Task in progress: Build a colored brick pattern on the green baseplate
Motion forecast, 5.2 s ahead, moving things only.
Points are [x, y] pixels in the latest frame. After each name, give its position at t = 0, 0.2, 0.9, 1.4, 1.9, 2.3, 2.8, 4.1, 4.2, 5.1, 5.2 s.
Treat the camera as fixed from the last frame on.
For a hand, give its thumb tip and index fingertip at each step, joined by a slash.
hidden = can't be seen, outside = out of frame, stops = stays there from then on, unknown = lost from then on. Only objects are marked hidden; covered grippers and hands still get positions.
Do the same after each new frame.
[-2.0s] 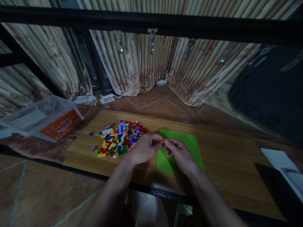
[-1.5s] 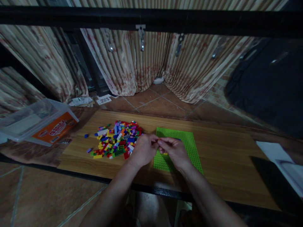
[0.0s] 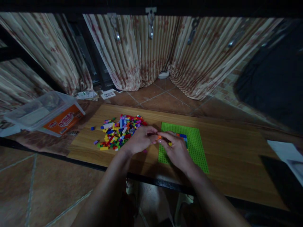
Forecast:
orange brick: [160, 137] [175, 133] [176, 143] stops
left hand: [160, 138]/[161, 138] [164, 136]/[166, 135] [168, 144]/[169, 147] [170, 145]/[172, 147] [170, 145]/[172, 147] [169, 146]/[172, 146] [170, 146]/[171, 149] stops
right hand: [160, 140]/[155, 135] [177, 136]/[174, 133] [177, 145]/[175, 144] [177, 146]/[175, 142] [178, 146]/[176, 144] stops

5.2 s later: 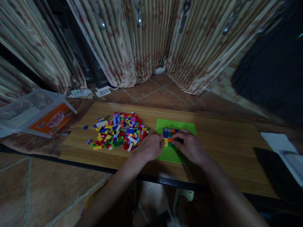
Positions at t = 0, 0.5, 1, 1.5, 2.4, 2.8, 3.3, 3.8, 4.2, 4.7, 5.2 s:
left hand: [163, 143]/[164, 144] [163, 142]/[164, 144] [163, 143]/[164, 144] [163, 142]/[164, 144] [163, 142]/[164, 143] [163, 143]/[164, 144] [162, 140]/[165, 139] [166, 142]/[169, 138] [168, 141]/[169, 139] [167, 140]/[168, 141] [168, 140]/[168, 142]

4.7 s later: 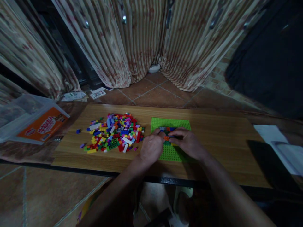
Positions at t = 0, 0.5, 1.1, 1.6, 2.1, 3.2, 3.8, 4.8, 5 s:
left hand: [163, 139]/[163, 140] [163, 139]/[164, 141] [163, 145]/[165, 140] [161, 147]/[164, 141] [161, 146]/[165, 142] [173, 149]/[169, 136] [155, 133]/[156, 130] [121, 118]/[125, 115] [121, 118]/[125, 115]
right hand: [169, 139]/[167, 137] [169, 137]/[169, 139] [171, 137]/[170, 138] [171, 138]/[170, 139] [171, 136]/[170, 138] [171, 132]/[174, 135] [171, 132]/[175, 133] [123, 155]/[124, 145] [124, 154]/[126, 146]

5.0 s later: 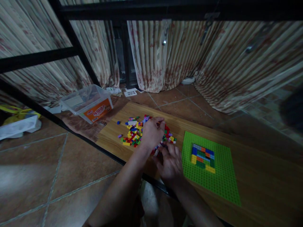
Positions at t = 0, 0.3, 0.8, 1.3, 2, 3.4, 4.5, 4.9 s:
small white brick: hidden [173, 143] [213, 140] [200, 148] [199, 149] [200, 149] [202, 149] [203, 149]
left hand: [163, 122]/[166, 120] [169, 127]/[172, 124] [178, 133]/[180, 131] [181, 135]/[184, 132] [181, 136]/[184, 133] [197, 155]/[201, 148] [198, 147]/[198, 150] [198, 147]/[200, 150]
right hand: [154, 156]/[157, 149] [170, 147]/[172, 142] [214, 141]/[211, 139] [204, 148]/[201, 149] [203, 149]/[201, 150] [203, 148]/[201, 149] [208, 150]/[205, 151] [209, 150]/[205, 152]

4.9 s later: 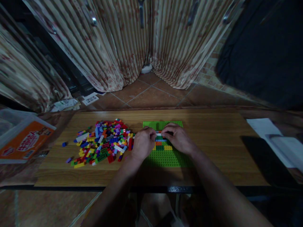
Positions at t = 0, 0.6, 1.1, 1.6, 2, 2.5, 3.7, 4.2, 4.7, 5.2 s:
small white brick: [159, 134] [158, 134] [160, 135] [167, 128] [164, 130] [164, 131] [160, 132] [158, 135] stops
left hand: [154, 135]/[157, 136] [154, 135]/[157, 136] [152, 138]/[155, 132] [159, 133]/[161, 132] [159, 132]/[162, 133] [156, 133]/[160, 130] [166, 153]/[161, 135] [152, 140]/[155, 133] [155, 141]/[158, 134] [156, 142]/[158, 135]
right hand: [163, 133]/[161, 137] [162, 134]/[159, 136] [164, 134]/[162, 137] [171, 129]/[169, 131] [168, 130]/[166, 132] [168, 131]/[165, 133] [163, 131]/[161, 134] [161, 134]/[160, 136] [163, 132]/[162, 133] [163, 133]/[163, 134]

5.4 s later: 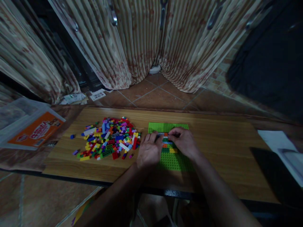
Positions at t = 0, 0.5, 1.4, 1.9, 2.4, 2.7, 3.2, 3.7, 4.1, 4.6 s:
small white brick: [166, 137] [151, 131] [117, 118] hidden hidden hidden hidden hidden hidden hidden
long red brick: [135, 143] [135, 143] [135, 143] [136, 144] [157, 128] [172, 127] [164, 131] [160, 133] stops
left hand: [162, 144]/[163, 136] [164, 144]/[163, 136] [121, 118]/[122, 113] [113, 116]/[116, 111] [130, 123]/[135, 119] [147, 131]/[150, 126] [155, 135]/[157, 127] stops
right hand: [169, 136]/[168, 136] [169, 136]/[168, 137] [163, 133]/[170, 123] [133, 152]/[134, 137] [151, 134]/[157, 123] [168, 133]/[170, 121] [169, 132]/[163, 130] [166, 132]/[160, 132] stops

